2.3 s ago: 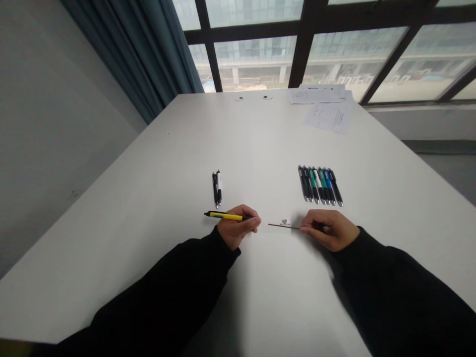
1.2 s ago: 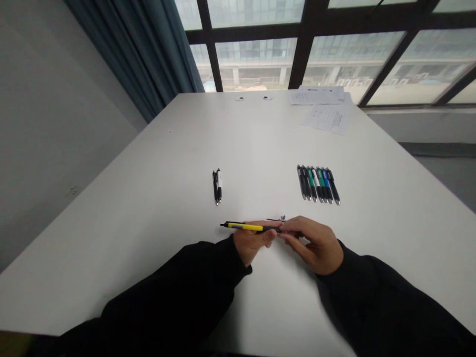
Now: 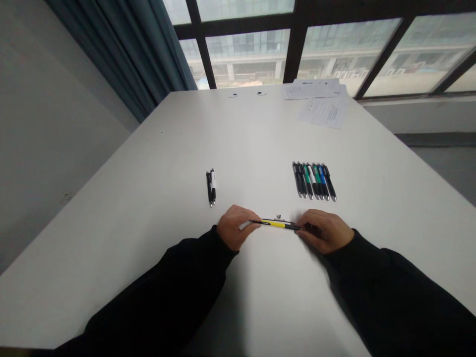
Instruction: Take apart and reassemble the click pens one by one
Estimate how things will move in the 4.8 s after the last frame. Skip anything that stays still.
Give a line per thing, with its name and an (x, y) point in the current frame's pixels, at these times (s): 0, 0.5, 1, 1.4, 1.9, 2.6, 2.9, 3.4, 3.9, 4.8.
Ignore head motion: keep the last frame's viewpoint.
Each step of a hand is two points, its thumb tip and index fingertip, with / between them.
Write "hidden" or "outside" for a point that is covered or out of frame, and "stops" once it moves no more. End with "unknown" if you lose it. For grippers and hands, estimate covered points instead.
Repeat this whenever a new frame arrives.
yellow click pen: (275, 224) (277, 224) (277, 223) (276, 228) (271, 246) (266, 245) (265, 251) (266, 253) (270, 250) (273, 246)
thin ink refill: (279, 220) (279, 220) (279, 220) (279, 220) (279, 220) (289, 212) (307, 221) (308, 229) (308, 228) hidden
left hand: (260, 223)/(262, 222) (256, 222)/(259, 217) (255, 221)/(257, 218) (251, 210)/(251, 210) (279, 252)/(285, 246) (269, 268)/(269, 251) (268, 270)/(269, 253) (268, 270)/(270, 253) (276, 264)/(278, 251) (281, 258)/(282, 245)
right hand: (300, 230)/(299, 229) (302, 228)/(298, 225) (301, 229)/(299, 220) (301, 229)/(302, 228) (294, 232)/(291, 223) (304, 223)/(304, 221) (329, 215)/(325, 212) (326, 214)/(330, 221) (324, 218)/(325, 221) (299, 237)/(305, 243)

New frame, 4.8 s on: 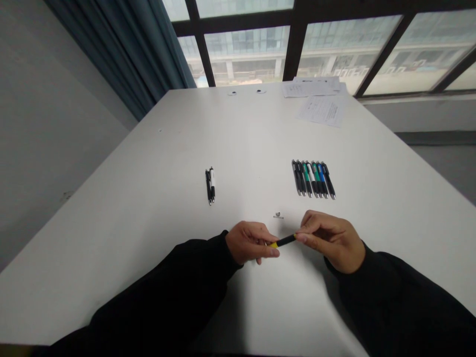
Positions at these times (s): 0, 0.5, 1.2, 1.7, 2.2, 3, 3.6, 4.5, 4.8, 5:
small pen spring: (279, 217) (279, 217) (279, 217) (279, 217) (300, 222) (302, 230) (299, 228) stops
right hand: (299, 238)/(305, 243) (297, 242)/(294, 230) (299, 241)/(297, 235) (285, 223)/(284, 221) (303, 213)/(305, 226) (303, 218)/(308, 233) (300, 222)/(303, 229) (303, 223)/(301, 226) stops

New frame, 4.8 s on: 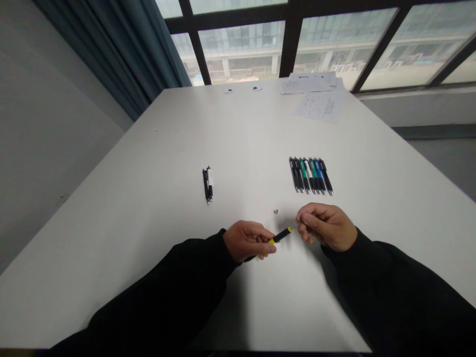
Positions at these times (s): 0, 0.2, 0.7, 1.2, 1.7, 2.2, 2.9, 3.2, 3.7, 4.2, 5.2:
yellow click pen: (271, 242) (271, 242) (272, 243) (272, 240) (271, 240) (272, 241) (272, 245) (273, 244) (273, 245) (273, 245) (261, 217)
silver cone pen tip: (276, 211) (276, 211) (276, 211) (287, 215) (299, 219) (297, 223) (291, 233) (296, 231) (295, 233) (295, 233) hidden
left hand: (279, 252)/(278, 244) (279, 252)/(278, 244) (280, 251)/(279, 244) (280, 249)/(278, 243) (278, 248)/(276, 244) (280, 248)/(277, 244) (281, 252)/(277, 250) (281, 252)/(278, 250) (281, 253)/(277, 250) (282, 253)/(278, 250) (265, 222)/(264, 215)
right hand: (301, 217)/(298, 220) (300, 218)/(298, 222) (296, 224)/(293, 224) (284, 219)/(273, 217) (300, 227)/(300, 209) (297, 231)/(295, 216) (290, 234)/(293, 232) (299, 233)/(292, 232) (295, 226)/(303, 241) (296, 229)/(300, 240) (269, 243)/(272, 229)

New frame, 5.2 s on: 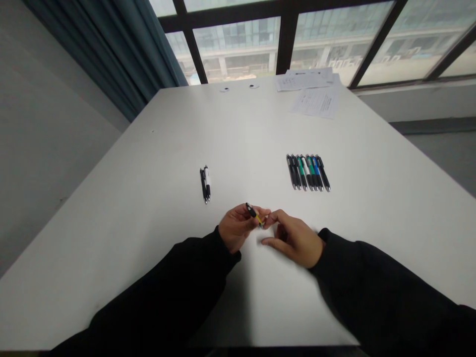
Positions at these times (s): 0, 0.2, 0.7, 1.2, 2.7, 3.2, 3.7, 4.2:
yellow click pen: (255, 216) (255, 216) (268, 216) (284, 239) (272, 191) (290, 177) stops
left hand: (259, 221)/(259, 214) (258, 219)/(258, 214) (267, 226)/(267, 221) (294, 254)/(291, 247) (267, 210)/(263, 213) (270, 212)/(265, 220) (262, 218)/(255, 219) (215, 197)/(206, 191)
right hand: (264, 242)/(267, 228) (264, 239)/(265, 232) (291, 200)/(287, 204) (282, 191)/(277, 210) (280, 205)/(289, 211) (290, 190)/(300, 198) (286, 193)/(299, 201) (287, 198)/(299, 206)

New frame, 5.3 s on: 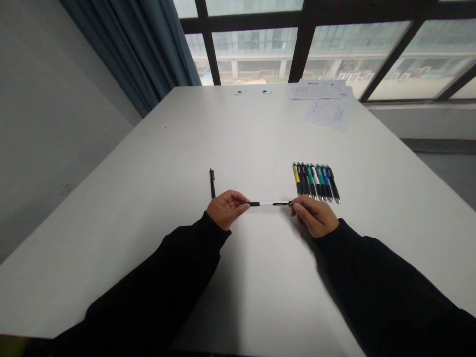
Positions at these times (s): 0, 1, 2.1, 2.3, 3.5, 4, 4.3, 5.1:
white click pen: (269, 204) (268, 201) (269, 205) (269, 206) (251, 220) (247, 230) stops
left hand: (250, 206)/(244, 201) (246, 199)/(239, 202) (246, 197)/(241, 211) (245, 197)/(241, 214) (277, 231)/(263, 223) (275, 227)/(266, 243) (274, 228)/(264, 245) (274, 228)/(255, 240)
right hand: (295, 206)/(293, 213) (296, 202)/(295, 213) (296, 201)/(302, 221) (296, 201)/(304, 222) (279, 220)/(285, 241) (277, 226)/(284, 239) (277, 228)/(282, 240) (278, 238)/(279, 239)

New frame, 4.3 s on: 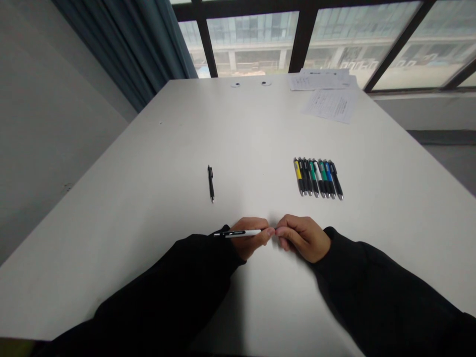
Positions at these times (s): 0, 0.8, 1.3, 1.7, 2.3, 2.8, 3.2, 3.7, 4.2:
white click pen: (244, 233) (243, 232) (242, 230) (242, 230) (242, 230) (245, 229) (246, 225) (244, 220) (240, 223)
left hand: (273, 229)/(263, 246) (273, 229)/(254, 241) (269, 226)/(257, 244) (269, 225)/(264, 247) (269, 226)/(265, 245) (276, 235)/(279, 222) (275, 234)/(277, 227) (274, 232)/(271, 225) (273, 233)/(264, 226)
right hand: (276, 229)/(282, 241) (277, 239)/(278, 239) (279, 234)/(279, 234) (277, 236)/(277, 226) (278, 231)/(276, 235) (278, 232)/(279, 234) (276, 236)/(284, 235) (278, 228)/(278, 236) (276, 237)/(282, 233)

